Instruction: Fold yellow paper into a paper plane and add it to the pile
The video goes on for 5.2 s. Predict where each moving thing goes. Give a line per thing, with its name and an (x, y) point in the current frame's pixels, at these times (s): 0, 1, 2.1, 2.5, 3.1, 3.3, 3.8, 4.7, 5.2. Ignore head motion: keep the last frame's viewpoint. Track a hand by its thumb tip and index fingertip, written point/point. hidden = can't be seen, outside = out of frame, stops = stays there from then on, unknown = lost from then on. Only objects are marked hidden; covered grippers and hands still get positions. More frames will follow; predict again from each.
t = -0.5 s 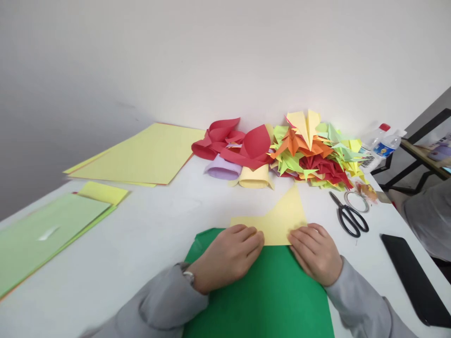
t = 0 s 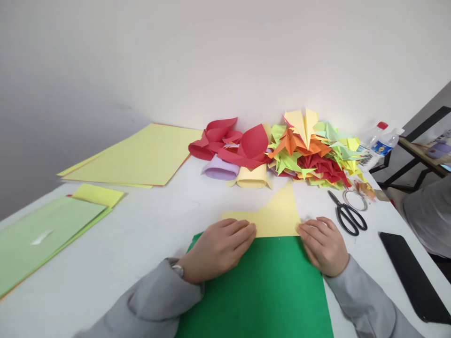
folded yellow paper: (273, 218) (279, 225) (289, 216) (291, 214) (271, 255) (275, 262) (259, 227) (258, 216) (251, 221)
right hand: (306, 237)/(295, 231) (293, 246)/(283, 243) (314, 230)/(300, 224) (317, 228)/(305, 221) (309, 254)/(297, 254) (304, 249)/(295, 242) (306, 249)/(297, 248) (294, 249)/(288, 249) (288, 264)/(282, 264)

